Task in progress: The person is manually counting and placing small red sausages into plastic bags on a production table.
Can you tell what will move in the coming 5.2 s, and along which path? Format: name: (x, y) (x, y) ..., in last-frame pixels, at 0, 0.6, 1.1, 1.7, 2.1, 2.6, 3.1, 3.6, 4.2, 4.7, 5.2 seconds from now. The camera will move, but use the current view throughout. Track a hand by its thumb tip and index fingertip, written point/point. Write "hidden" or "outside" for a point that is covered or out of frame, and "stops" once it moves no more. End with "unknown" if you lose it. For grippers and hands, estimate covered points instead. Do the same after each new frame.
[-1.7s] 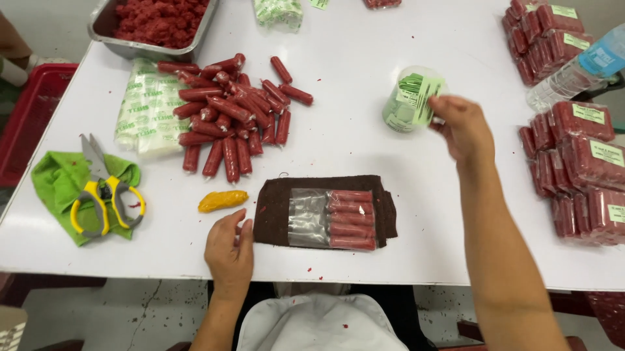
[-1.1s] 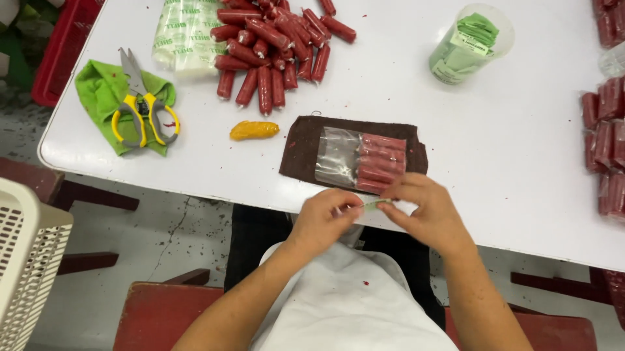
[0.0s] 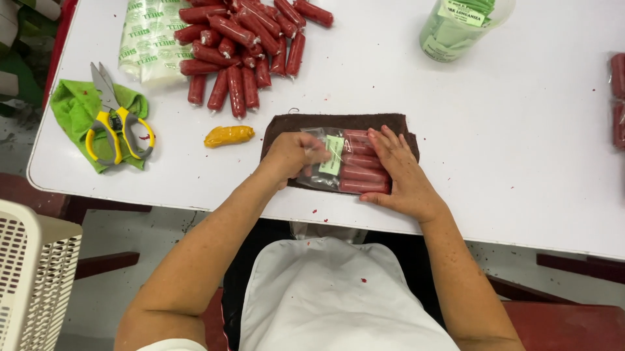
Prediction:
light green paper label: (332, 155) (338, 143) (347, 155) (357, 157) (366, 167) (383, 166) (397, 165) (410, 165) outside hidden hidden
clear plastic bag of red sausages: (352, 161) (352, 160) (352, 162) (347, 162) (348, 160) (367, 164) (368, 170) (410, 157) outside hidden hidden
left hand: (329, 155)/(324, 152) (328, 153)/(328, 150) (341, 158)/(341, 156) (306, 172)/(307, 173) (315, 205)/(295, 169) (335, 168)/(328, 149) (358, 186)/(372, 156) (347, 170)/(347, 132) (342, 161)/(348, 148) (359, 162)/(366, 152) (153, 91)/(137, 75)
right hand: (356, 204)/(367, 135) (313, 215)/(322, 159) (361, 176)/(375, 128) (364, 129)/(356, 116) (360, 127)/(363, 126) (405, 162)/(445, 118) (376, 188)/(397, 141) (443, 159)/(489, 143) outside (442, 241)/(451, 235) (410, 199)/(403, 193)

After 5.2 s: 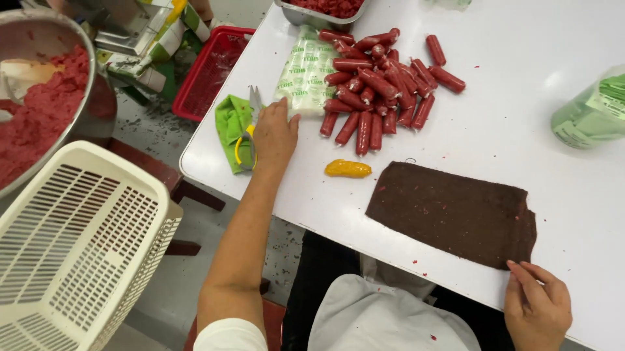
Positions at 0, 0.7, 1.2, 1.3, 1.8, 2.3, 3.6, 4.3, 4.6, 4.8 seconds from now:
clear plastic bag: hidden (344, 114) (510, 239) (533, 235) (520, 219) (503, 221) (531, 215) stops
small red sausage: (436, 50) (436, 50) (436, 50) (436, 50) (436, 50) (428, 52) (455, 197) stops
small red sausage: (424, 74) (424, 74) (424, 74) (424, 74) (424, 74) hidden (465, 153) (448, 186) stops
small red sausage: (447, 79) (447, 79) (447, 79) (447, 79) (447, 79) (447, 79) (447, 79) (445, 76) (468, 156) (462, 179)
left hand: (294, 115)/(286, 101) (324, 132)/(331, 133) (428, 194)/(486, 211) (447, 226)/(501, 235) (503, 220)/(477, 224) (448, 56)/(440, 42) (468, 164)/(476, 146) (445, 76)/(445, 82) (478, 162)/(486, 142) (472, 205)/(478, 184)
right hand: (519, 272)/(513, 263) (508, 282)/(532, 254) (542, 245)/(613, 217) (561, 238)/outside (494, 236)/(499, 220) (470, 258)/(472, 246) (491, 242)/(487, 238) (498, 238)/(492, 234) (492, 241)/(492, 235) (493, 239)/(490, 235)

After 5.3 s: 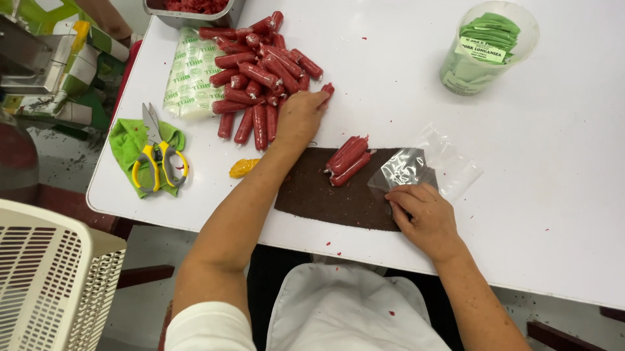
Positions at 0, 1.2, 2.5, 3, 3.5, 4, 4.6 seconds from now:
clear plastic bag: (424, 168) (422, 172) (417, 200) (410, 192) (377, 201) (364, 191) (362, 185)
small red sausage: (352, 169) (352, 169) (377, 241) hidden hidden hidden hidden
small red sausage: (346, 160) (346, 160) (366, 236) hidden hidden hidden hidden
small red sausage: (342, 153) (342, 153) (363, 228) hidden hidden hidden hidden
small red sausage: (322, 98) (326, 121) (359, 221) hidden hidden hidden hidden
left hand: (324, 104)/(326, 94) (326, 131)/(333, 107) (371, 257)/(361, 212) (380, 242)/(371, 212) (361, 240)/(363, 184) (362, 220)/(367, 192) (363, 189)/(355, 181)
right hand: (391, 201)/(390, 199) (391, 203)/(390, 201) (407, 247)/(387, 207) (381, 250)/(353, 215) (355, 254)/(325, 218) (415, 178)/(413, 165) (401, 181)/(398, 171)

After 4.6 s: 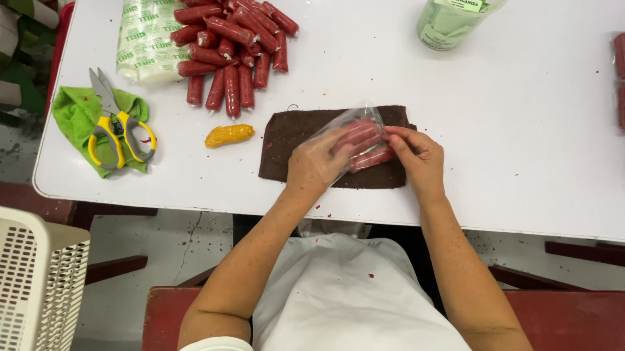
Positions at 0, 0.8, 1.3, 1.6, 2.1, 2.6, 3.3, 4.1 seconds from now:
clear plastic bag: (352, 144) (340, 145) (336, 151) (338, 152) (334, 150) (349, 147) (336, 150) (345, 147)
small red sausage: hidden hidden hidden hidden (264, 178) (325, 159) (272, 174) (327, 160)
left hand: (354, 147)/(345, 140) (338, 165)/(344, 154) (267, 104)/(292, 105) (277, 46)/(280, 36) (253, 183)/(249, 168) (322, 169)/(317, 152) (264, 186)/(262, 171) (324, 167)/(322, 155)
right hand: (389, 138)/(386, 128) (372, 145)/(372, 131) (367, 146)/(366, 137) (372, 147)/(370, 130) (372, 144)/(369, 127) (378, 141)/(374, 121) (376, 142)/(371, 121) (377, 141)/(369, 117)

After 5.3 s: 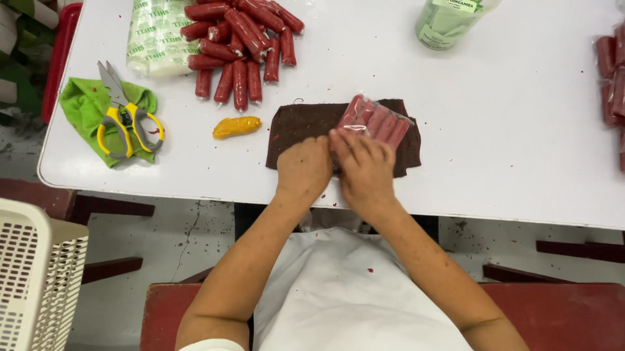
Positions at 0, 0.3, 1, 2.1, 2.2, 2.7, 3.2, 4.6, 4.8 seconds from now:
clear plastic bag: (369, 132) (360, 137) (358, 136) (340, 140) (347, 142) (346, 144) (351, 146) stops
light green paper label: hidden hidden hidden hidden hidden hidden outside (367, 218) (364, 209)
left hand: (329, 156)/(321, 154) (331, 185)/(325, 190) (367, 157)/(364, 140) (323, 174)/(286, 127) (316, 169)/(288, 122) (330, 115)/(338, 107) (271, 155)/(267, 148) (352, 217)/(347, 218) (342, 215)/(346, 215)
right hand: (343, 165)/(330, 136) (335, 154)/(333, 145) (373, 181)/(368, 182) (354, 137)/(347, 115) (358, 145)/(356, 119) (359, 154)/(359, 121) (461, 35)/(460, 14) (368, 227)/(359, 180) (366, 217)/(351, 168)

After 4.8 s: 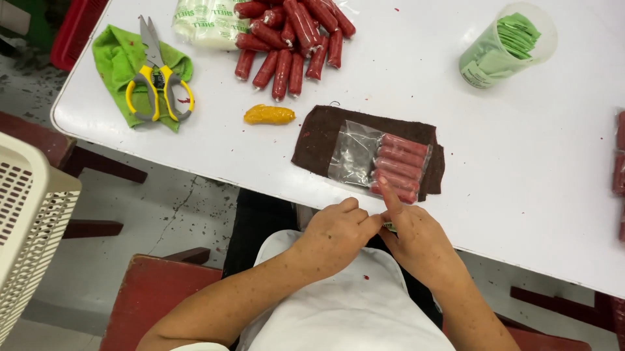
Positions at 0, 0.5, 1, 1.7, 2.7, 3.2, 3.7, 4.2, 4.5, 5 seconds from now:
clear plastic bag: (381, 162) (381, 162) (381, 162) (384, 160) (389, 165) (380, 166) (393, 148) (397, 139) (403, 163) (421, 159)
light green paper label: (388, 225) (340, 148) (323, 129) (347, 162) (394, 162) (398, 163) hidden hidden hidden (421, 166)
left hand: (366, 226)/(370, 227) (332, 151)/(332, 137) (315, 133)/(310, 126) (338, 161)/(339, 157) (387, 165)/(383, 164) (345, 181)/(341, 177) (385, 172)/(378, 111) (417, 165)/(420, 132) (389, 173)/(408, 151) (389, 169)/(390, 128)
right hand: (383, 233)/(383, 182) (387, 205)/(418, 138) (397, 193)/(418, 138) (356, 155)/(359, 153) (394, 187)/(420, 141) (374, 125)/(368, 121) (444, 145)/(439, 148) (440, 143)/(490, 113) (402, 177)/(445, 121) (446, 169)/(497, 144)

